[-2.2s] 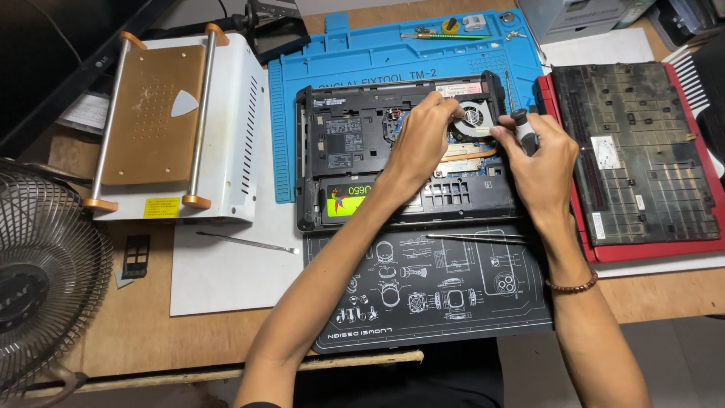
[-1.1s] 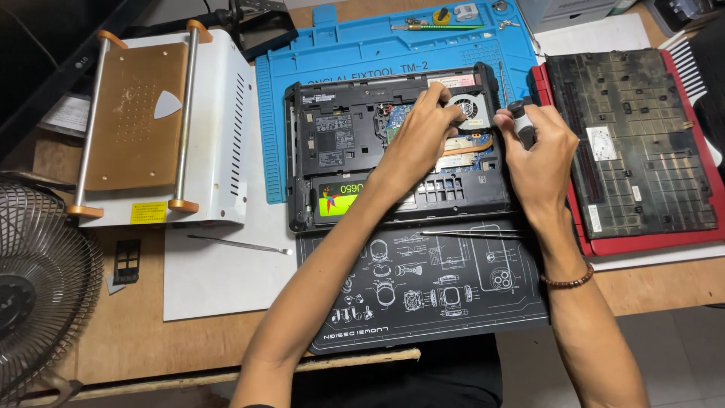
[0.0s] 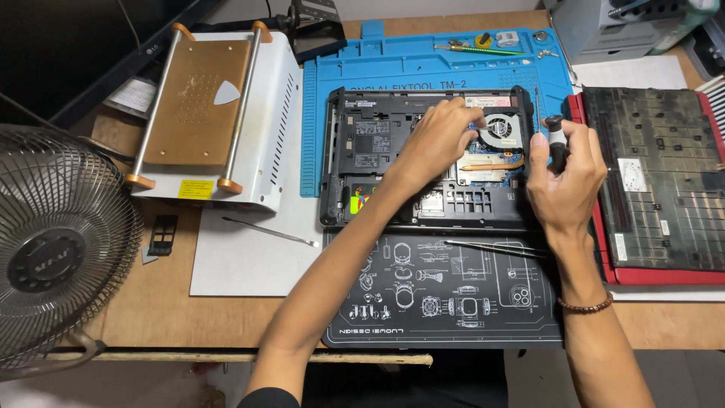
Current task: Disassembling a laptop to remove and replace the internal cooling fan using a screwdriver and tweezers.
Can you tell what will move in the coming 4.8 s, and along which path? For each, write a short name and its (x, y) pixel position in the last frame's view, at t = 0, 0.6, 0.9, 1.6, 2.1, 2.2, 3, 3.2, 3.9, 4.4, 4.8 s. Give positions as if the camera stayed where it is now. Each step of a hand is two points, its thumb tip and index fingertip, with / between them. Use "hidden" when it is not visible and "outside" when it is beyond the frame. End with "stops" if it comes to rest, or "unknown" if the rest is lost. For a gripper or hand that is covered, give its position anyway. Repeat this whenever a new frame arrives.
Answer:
left hand: (476, 137)/(481, 131) (466, 138)/(471, 144) stops

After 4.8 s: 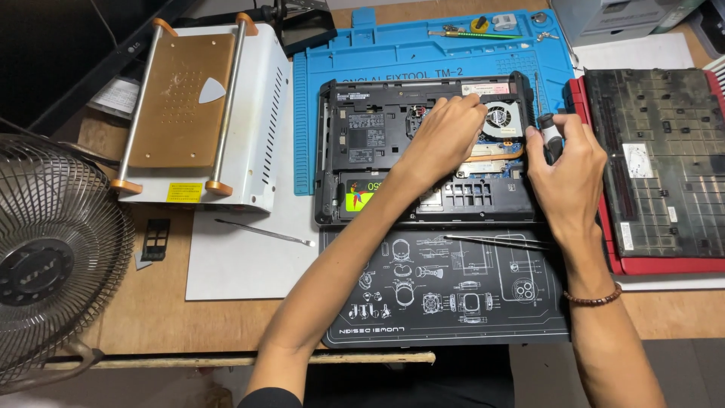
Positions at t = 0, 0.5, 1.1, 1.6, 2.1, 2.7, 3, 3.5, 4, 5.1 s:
grey and white precision screwdriver: (551, 137) (550, 137) (550, 138) (551, 137) (549, 137) (523, 132) (394, 230) (378, 250) (411, 250) (411, 250)
long thin black screwdriver with blue cap: (537, 100) (537, 100) (537, 100) (537, 100) (537, 100) (537, 100) (537, 100) (537, 100) (537, 100) (550, 129)
left hand: (473, 120)/(472, 132) (474, 123)/(471, 132) (474, 129)/(475, 130) (473, 125)/(479, 125) (473, 120)/(475, 134) (424, 160)/(457, 142) (375, 192)/(389, 173) (359, 203)/(371, 195) (379, 201)/(389, 191) (377, 194)/(384, 178)
right hand: (535, 129)/(550, 126) (535, 130)/(547, 127) (531, 130)/(549, 123) (531, 130)/(549, 122) (532, 129)/(548, 127) (522, 136)/(526, 117) (409, 252)/(395, 222) (396, 257)/(387, 246) (452, 223)/(445, 206) (555, 154)/(562, 139)

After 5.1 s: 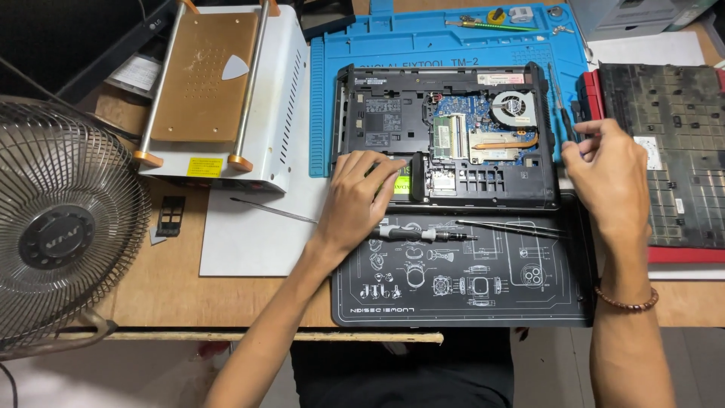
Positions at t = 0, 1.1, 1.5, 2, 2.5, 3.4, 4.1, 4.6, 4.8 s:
long thin black screwdriver with blue cap: (565, 120) (584, 28) outside outside outside (573, 41) (573, 51) (575, 38) (576, 43)
left hand: (394, 178)/(403, 162) (480, 59)/(482, 53) (498, 75)/(493, 68) (496, 60)/(494, 70) (506, 53)/(508, 58) (490, 19)/(503, 29) (503, 54)/(506, 65) (502, 73)/(506, 79) (499, 72)/(505, 77)

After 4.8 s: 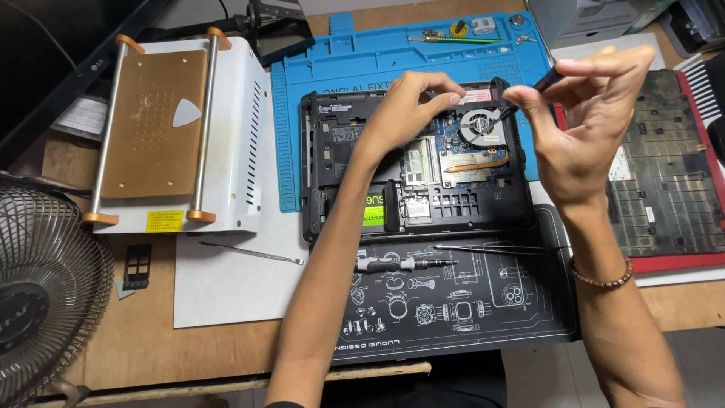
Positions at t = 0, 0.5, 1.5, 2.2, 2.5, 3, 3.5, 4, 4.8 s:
grey and white precision screwdriver: (402, 264) (402, 264) (402, 264) (402, 264) (402, 264) (387, 259) (454, 35) (436, 37) (414, 53)
long thin black screwdriver with blue cap: (523, 99) (526, 100) (522, 98) (535, 141) (511, 158) stops
left hand: (460, 96)/(466, 99) (461, 100)/(465, 103) (413, 65)/(422, 70) (395, 57)/(405, 64) (370, 58)/(380, 58) (334, 51)/(344, 47) (346, 55)/(355, 57) (356, 66)/(360, 67) (362, 90)/(361, 98)
right hand: (516, 82)/(568, 64) (526, 86)/(573, 70) (523, 78)/(563, 55) (546, 171)/(541, 155) (518, 182)/(521, 168) (413, 269)/(370, 248) (446, 35)/(451, 22) (431, 36)/(437, 23) (416, 48)/(431, 34)

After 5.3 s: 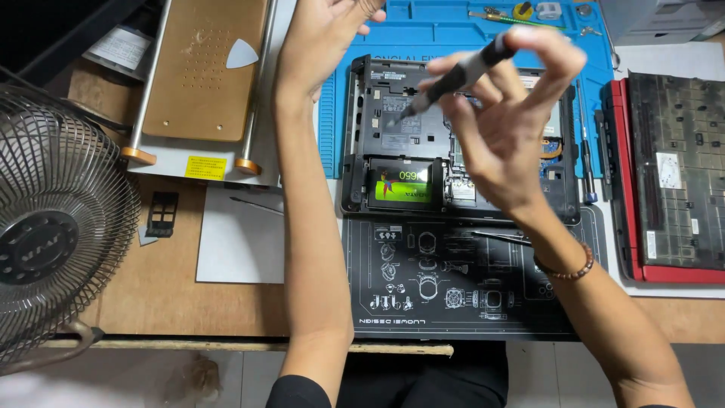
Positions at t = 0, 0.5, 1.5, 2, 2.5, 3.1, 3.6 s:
grey and white precision screwdriver: (459, 77) (366, 182) (364, 190) (358, 200) (353, 201) (352, 189) (345, 188)
left hand: outside (339, 1)/(346, 10) outside outside outside outside outside
right hand: (447, 90)/(517, 43) (373, 197)/(385, 161) (362, 205)/(376, 184) (347, 221)/(367, 187) (339, 223)/(354, 197) (341, 217)/(348, 189) (340, 217)/(346, 190)

